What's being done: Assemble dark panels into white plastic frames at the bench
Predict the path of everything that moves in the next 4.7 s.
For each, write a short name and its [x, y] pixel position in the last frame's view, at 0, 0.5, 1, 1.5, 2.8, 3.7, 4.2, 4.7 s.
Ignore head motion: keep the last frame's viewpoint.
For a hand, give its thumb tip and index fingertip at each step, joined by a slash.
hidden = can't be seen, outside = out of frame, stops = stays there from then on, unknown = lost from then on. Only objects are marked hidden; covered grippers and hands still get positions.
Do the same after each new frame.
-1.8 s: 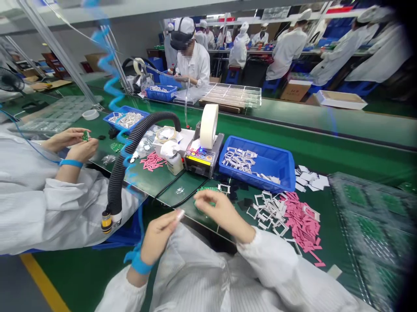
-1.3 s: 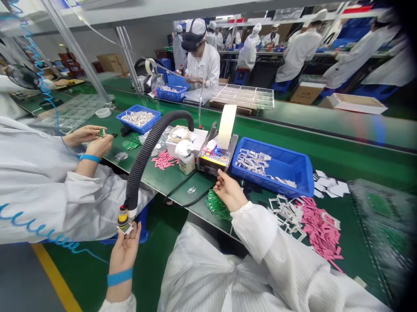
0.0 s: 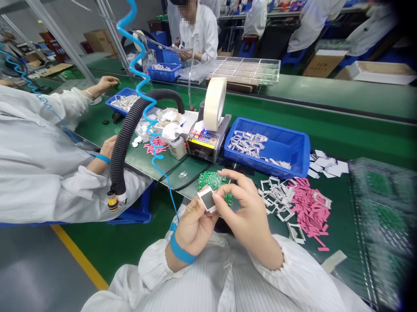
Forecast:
white plastic frame with dark panel: [208, 200] [194, 194] [205, 216] [187, 203] hidden hidden hidden hidden
green circuit board: hidden hidden hidden [217, 185] [265, 171] [377, 132] stops
white plastic frame: hidden hidden hidden hidden hidden hidden [274, 179] [231, 215]
left hand: [204, 198]/[206, 190] [195, 199]/[197, 194] [202, 211]/[209, 202] [183, 203]/[188, 193] [227, 201]/[226, 175] [230, 196]/[230, 195] [231, 202]/[234, 199] [231, 211]/[233, 201]
right hand: [217, 193]/[217, 200] [192, 233]/[188, 202] [211, 220]/[206, 221] [218, 186]/[215, 180] [253, 185]/[252, 175] [287, 157]/[284, 157] [280, 175]/[277, 178] [254, 188]/[250, 182]

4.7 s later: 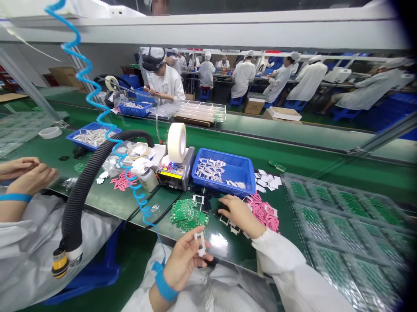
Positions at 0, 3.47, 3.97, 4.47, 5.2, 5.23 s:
white plastic frame: [201, 244] hidden hidden [209, 287] [214, 283] [214, 283]
right hand: [220, 210]/[216, 205] [203, 239]/[200, 228] unknown

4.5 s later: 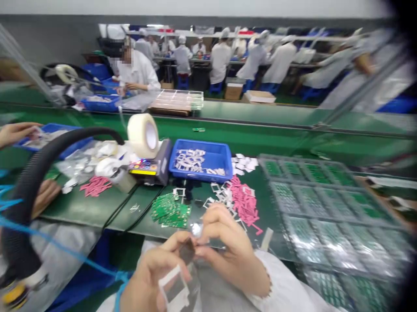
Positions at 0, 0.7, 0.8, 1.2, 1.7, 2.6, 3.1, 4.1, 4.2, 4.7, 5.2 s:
white plastic frame: [174, 288] [175, 285] [176, 285] [181, 282] [164, 257] [148, 270] [170, 255] [167, 235] [168, 237] [169, 245] [178, 262]
dark glass panel: [187, 251] [186, 248] [186, 248] [189, 248] [177, 236] [169, 243] [171, 252] [167, 235] [168, 237] [169, 244] [177, 261]
white backing sheet: hidden hidden hidden hidden hidden hidden hidden hidden hidden [241, 167] [195, 243]
left hand: [159, 310]/[180, 283] [170, 305]/[193, 275] [170, 305]/[193, 275] [172, 300]/[193, 276] [160, 254]/[172, 244] [138, 262]/[164, 260] [157, 258]/[182, 244] [158, 233]/[169, 222] [158, 235]/[170, 225] [159, 239]/[173, 233] [169, 256]/[191, 251]
right hand: [196, 248]/[196, 243] [194, 234]/[194, 241] [194, 234]/[194, 241] [193, 233]/[195, 239] [190, 242]/[194, 248] [178, 246]/[173, 227] [178, 257]/[173, 242] [227, 188]/[223, 172] [245, 171]/[242, 167] [241, 170]/[244, 168] [193, 239]/[183, 238]

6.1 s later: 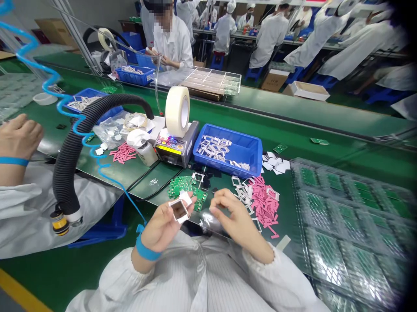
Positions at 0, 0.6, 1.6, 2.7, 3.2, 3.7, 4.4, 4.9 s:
white plastic frame: [179, 211] [183, 230] [195, 227] [202, 226] [205, 223] [197, 216] [196, 221] [189, 220]
dark glass panel: [179, 210] [183, 229] hidden hidden hidden hidden hidden hidden
white backing sheet: [186, 198] [203, 222] [196, 226] [202, 226] [205, 224] [197, 217] [196, 222] [188, 220]
pink rubber strip: hidden hidden hidden hidden [253, 190] [266, 184] [197, 210] [195, 214]
left hand: [173, 206]/[187, 202] [174, 221]/[198, 222] [190, 211]/[205, 220] [196, 220]/[206, 214] [198, 217]/[214, 213] [190, 206]/[207, 208] [195, 214]/[206, 215] [181, 215]/[190, 201]
right hand: [208, 207]/[209, 213] [211, 227]/[194, 210] [202, 248]/[192, 230] [202, 232]/[191, 209] [259, 190]/[255, 191] [265, 184]/[264, 187] [195, 209]/[195, 209] [192, 232]/[186, 209]

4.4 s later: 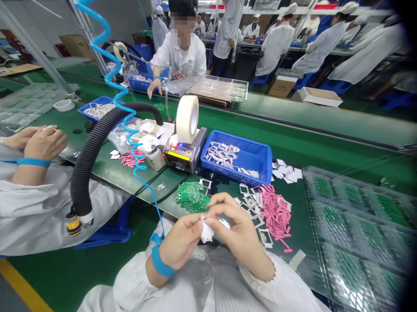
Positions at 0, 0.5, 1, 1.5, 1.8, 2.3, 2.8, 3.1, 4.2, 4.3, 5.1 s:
white plastic frame: [206, 230] [199, 228] [147, 214] [94, 229] [144, 224] [165, 218] [183, 214] [188, 216] [186, 213] [186, 213] [188, 216]
dark glass panel: hidden hidden [147, 214] [145, 220] [144, 223] [165, 217] [183, 214] [189, 216] [186, 214] [186, 214] [189, 216]
left hand: [205, 223]/[217, 224] [191, 222]/[200, 208] [142, 215]/[145, 206] [89, 232]/[86, 219] [144, 226]/[143, 217] [165, 221]/[164, 215] [181, 215]/[186, 207] [186, 217]/[190, 205] [183, 214]/[187, 204] [185, 213]/[187, 204] [187, 215]/[193, 210]
right hand: [206, 217]/[205, 218] [203, 241]/[196, 217] [175, 184]/[177, 187] [186, 163]/[185, 164] [180, 173]/[183, 180] [184, 163]/[182, 166] [187, 232]/[189, 239] [194, 217]/[194, 222] [192, 210]/[192, 217] [192, 210]/[193, 217] [193, 221]/[194, 233]

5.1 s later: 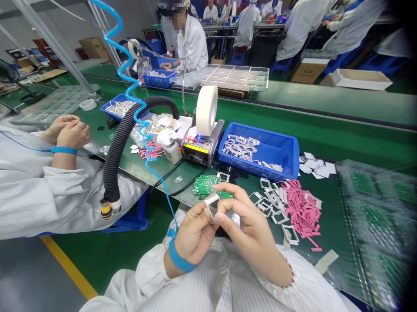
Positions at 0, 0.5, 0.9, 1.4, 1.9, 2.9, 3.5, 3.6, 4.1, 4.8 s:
white plastic frame: [213, 206] [211, 205] [210, 204] [210, 234] [186, 204] hidden hidden hidden hidden hidden
white backing sheet: hidden hidden hidden [210, 234] [185, 203] hidden hidden hidden hidden hidden
green circuit board: hidden hidden hidden hidden [210, 188] [213, 213] [278, 153] [301, 119] [317, 134] [340, 140]
left hand: [212, 206]/[216, 202] [210, 206]/[212, 196] [209, 204]/[212, 196] [210, 234]/[215, 237] [179, 199]/[187, 194] [221, 232]/[216, 211] [230, 207]/[216, 179] [222, 200]/[214, 183] [199, 202]/[196, 198] [236, 197]/[238, 189]
right hand: [219, 211]/[221, 223] [219, 202]/[219, 210] [217, 198]/[218, 204] [210, 241]/[203, 222] [210, 193]/[210, 185] [230, 228]/[216, 217] [265, 168]/[263, 163] [292, 140]/[294, 136] [304, 133]/[306, 134] [252, 197]/[252, 202]

